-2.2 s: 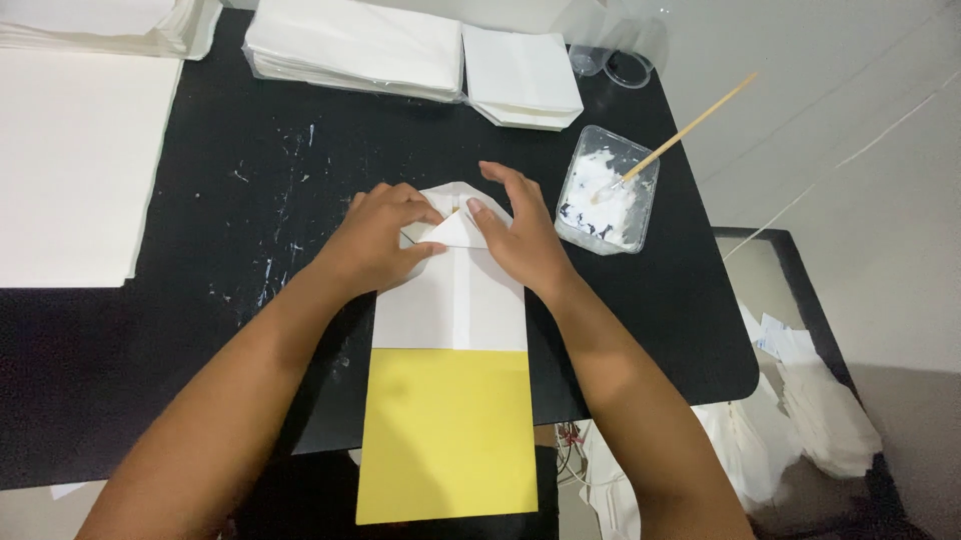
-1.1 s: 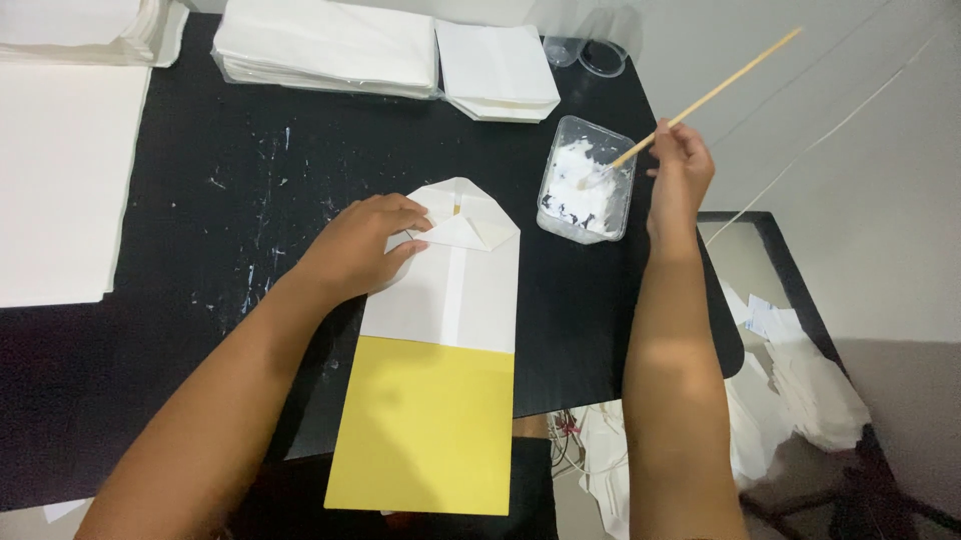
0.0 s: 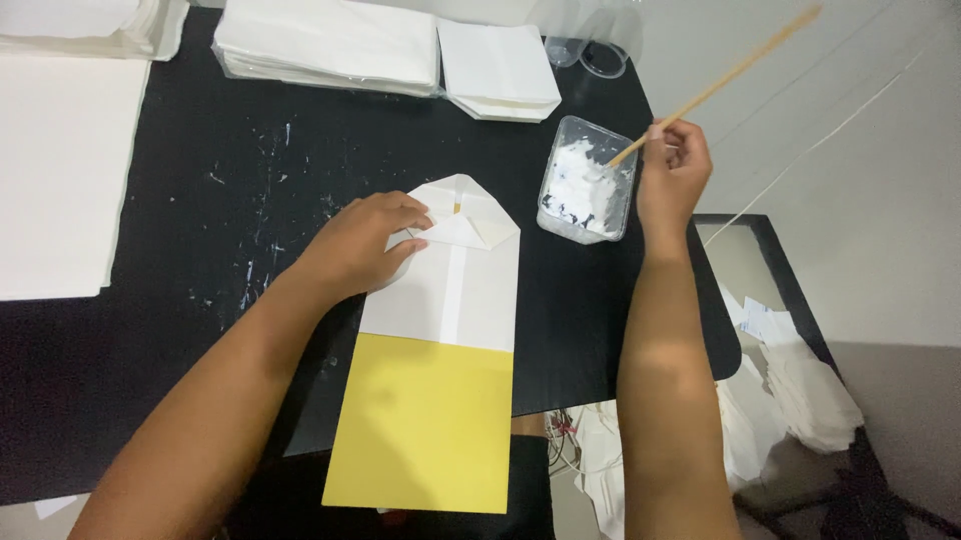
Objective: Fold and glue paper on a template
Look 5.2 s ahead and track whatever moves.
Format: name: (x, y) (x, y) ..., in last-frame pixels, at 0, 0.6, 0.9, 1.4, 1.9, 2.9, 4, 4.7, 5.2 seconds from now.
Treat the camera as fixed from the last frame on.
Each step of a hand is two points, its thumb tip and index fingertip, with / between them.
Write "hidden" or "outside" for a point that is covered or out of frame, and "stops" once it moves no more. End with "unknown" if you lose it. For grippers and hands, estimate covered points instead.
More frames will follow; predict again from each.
long wooden glue brush: (703, 94) (714, 105) (710, 106) (687, 101) (560, 149) (558, 152) (543, 159) (546, 163) (574, 148)
left hand: (420, 242)/(428, 230) (417, 243)/(426, 229) (414, 242)/(424, 228) (384, 245)/(411, 239) (394, 242)/(415, 237) stops
right hand: (657, 127)/(659, 120) (671, 127)/(673, 126) (669, 129)/(674, 127) (631, 121)/(635, 123) (500, 188)/(508, 177) (502, 191)/(509, 181) (492, 208)/(499, 199) (489, 207)/(493, 199) (528, 181)/(537, 163)

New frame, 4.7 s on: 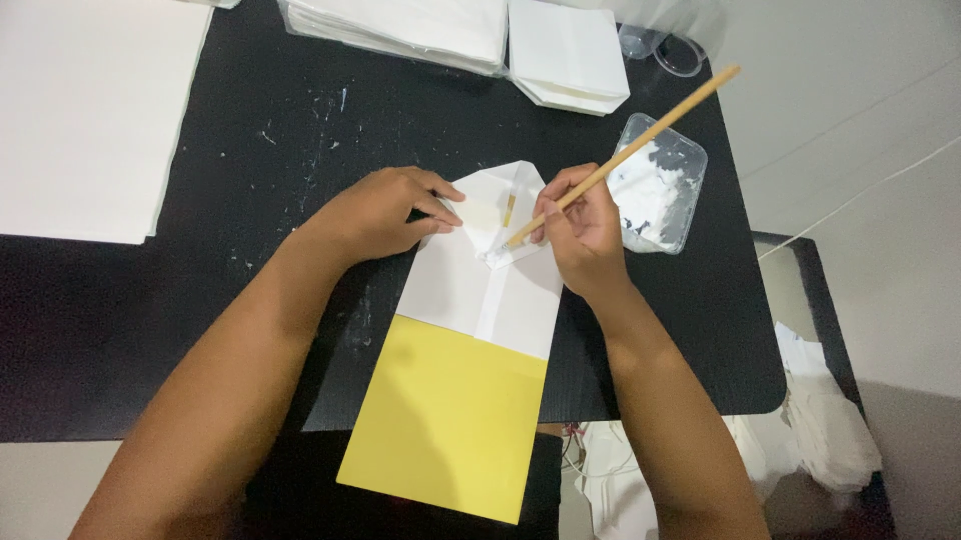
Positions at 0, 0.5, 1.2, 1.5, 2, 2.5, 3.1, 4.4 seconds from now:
long wooden glue brush: (616, 162) (650, 150) (622, 155) (644, 152) (677, 145) (636, 145) (755, 134) (708, 140)
left hand: (449, 225)/(462, 218) (447, 225)/(459, 219) (444, 227)/(462, 223) (447, 224)/(463, 222) (449, 225)/(460, 222) (446, 225)/(459, 221) (450, 224)/(462, 219) (460, 244)/(462, 206)
right hand: (547, 201)/(553, 194) (593, 179)/(606, 161) (577, 191)/(581, 165) (589, 188)/(600, 160) (618, 169)/(629, 157) (582, 171)/(597, 171) (695, 140)/(706, 137) (728, 154)/(756, 128)

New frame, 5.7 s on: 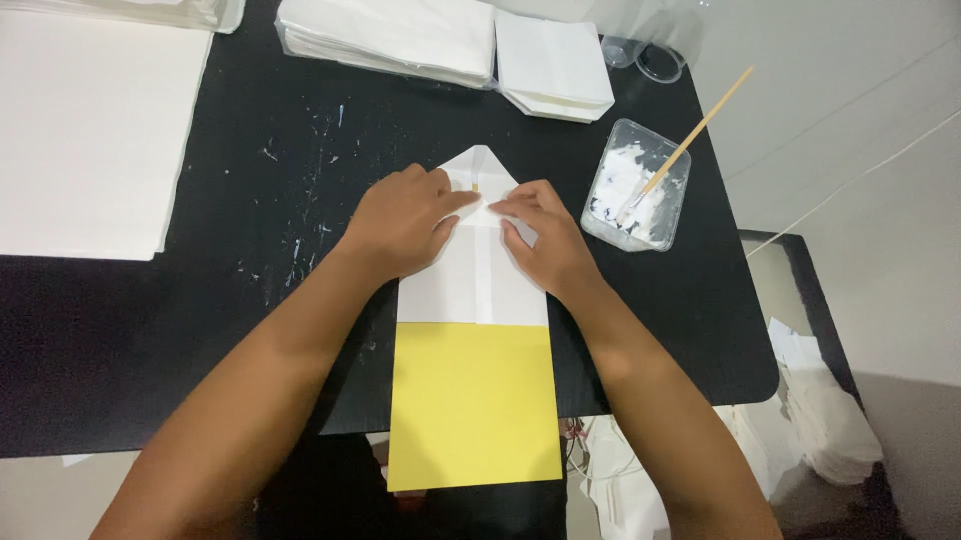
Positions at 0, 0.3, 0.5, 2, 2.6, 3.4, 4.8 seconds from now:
left hand: (453, 218)/(465, 202) (452, 229)/(460, 214) (444, 233)/(452, 218) (441, 224)/(430, 231) (447, 223)/(436, 219) (440, 228)/(438, 221) (436, 213)/(443, 194)
right hand: (507, 225)/(494, 212) (512, 229)/(483, 210) (511, 234)/(476, 206) (489, 239)/(476, 208) (498, 236)/(490, 216) (493, 235)/(482, 212) (699, 155)/(686, 131)

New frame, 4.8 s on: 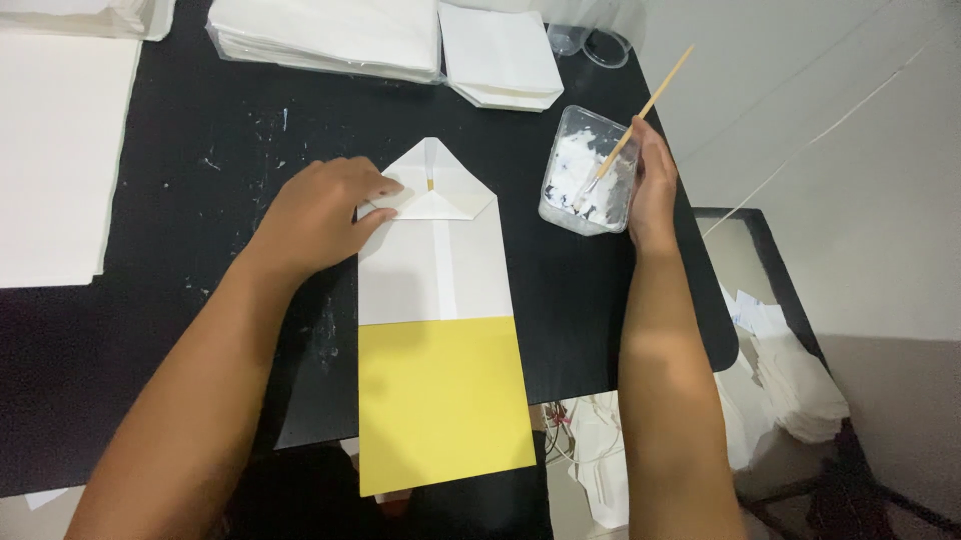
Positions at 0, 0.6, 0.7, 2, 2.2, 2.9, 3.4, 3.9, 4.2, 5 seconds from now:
white paper sleeve on yellow template: (437, 318) (438, 318) (437, 321) (437, 338) (433, 354) stops
long wooden glue brush: (635, 123) (701, 94) (715, 93) (705, 100) (737, 108) (722, 125) (721, 125) (715, 120) stops
left hand: (391, 212)/(396, 192) (404, 206)/(405, 186) (400, 205)/(406, 185) (413, 247)/(407, 178) (410, 266)/(409, 194) (455, 264)/(453, 215) (461, 270)/(457, 217) stops
right hand: (647, 137)/(634, 114) (654, 132)/(677, 110) (662, 128)/(689, 110) (656, 137)/(711, 110) (681, 134)/(740, 118) (681, 140)/(734, 123) (678, 140)/(731, 122) (668, 138)/(719, 119) (666, 139)/(716, 118) (665, 136)/(688, 121)

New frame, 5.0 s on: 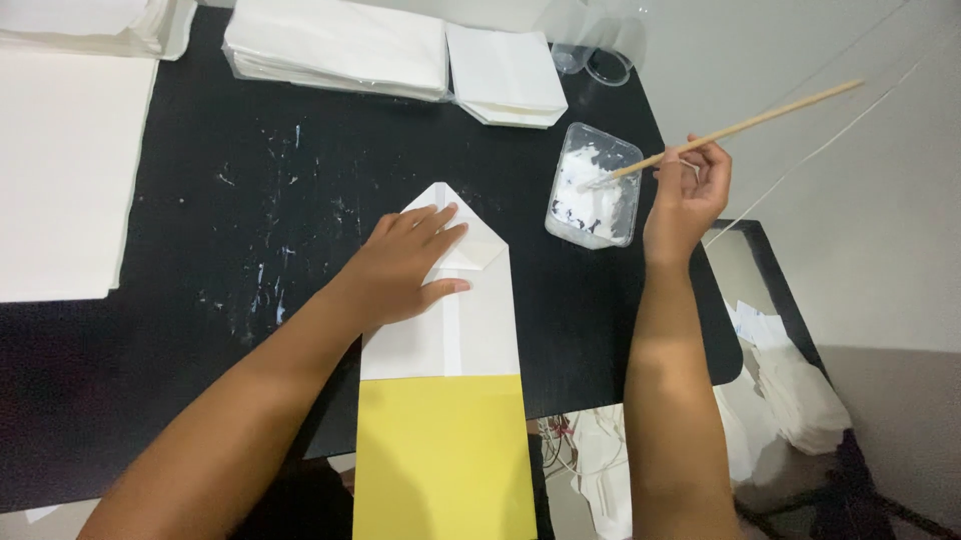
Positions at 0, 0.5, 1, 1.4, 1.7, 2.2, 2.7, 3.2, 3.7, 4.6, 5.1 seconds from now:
long wooden glue brush: (722, 133) (729, 137) (713, 133) (719, 133) (716, 134) (717, 136) (724, 137) (746, 150) (733, 144) stops
left hand: (469, 286)/(465, 231) (472, 286)/(462, 231) (468, 283)/(462, 233) (469, 284)/(462, 231) (472, 287)/(464, 229) (470, 287)/(463, 227) (467, 284)/(462, 230) (463, 286)/(460, 233) (475, 297)/(470, 236) (478, 298)/(475, 240) (488, 295)/(474, 234)
right hand: (670, 154)/(691, 139) (676, 155)/(700, 138) (659, 158)/(681, 137) (663, 157)/(685, 138) (659, 158)/(681, 140) (665, 156)/(690, 138) (671, 158)/(697, 139) (700, 160)/(725, 145) (687, 157)/(710, 142) stops

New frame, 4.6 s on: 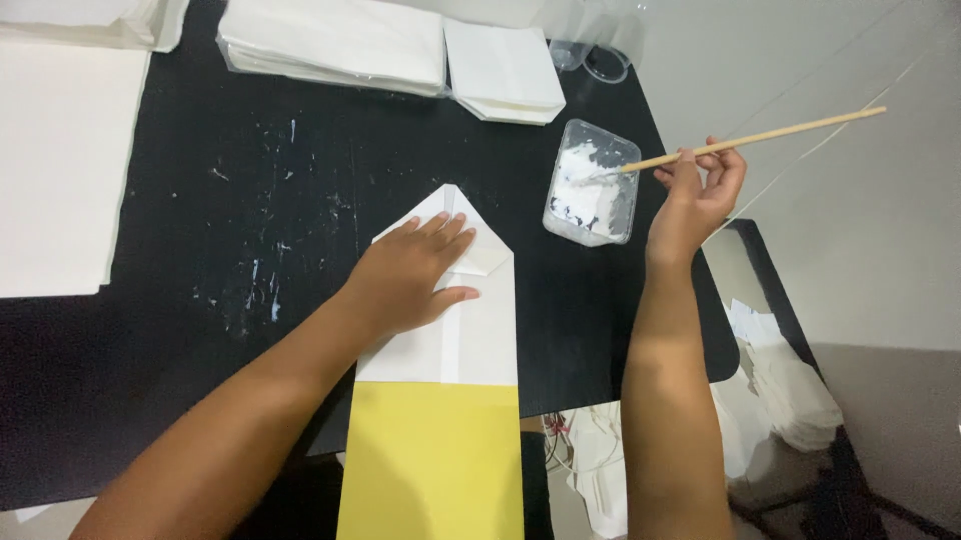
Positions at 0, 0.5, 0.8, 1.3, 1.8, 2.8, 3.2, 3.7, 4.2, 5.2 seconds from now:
long wooden glue brush: (737, 143) (736, 143) (615, 101) (537, 117) (550, 120) (537, 127) (544, 124) (549, 121) stops
right hand: (687, 158)/(712, 141) (686, 153)/(714, 140) (546, 135)/(569, 117) (481, 155)/(500, 133) (494, 154)/(511, 133) (485, 164)/(500, 141) (489, 162)/(504, 139) (500, 156)/(515, 136) (508, 150)/(527, 134) (506, 150)/(527, 134)

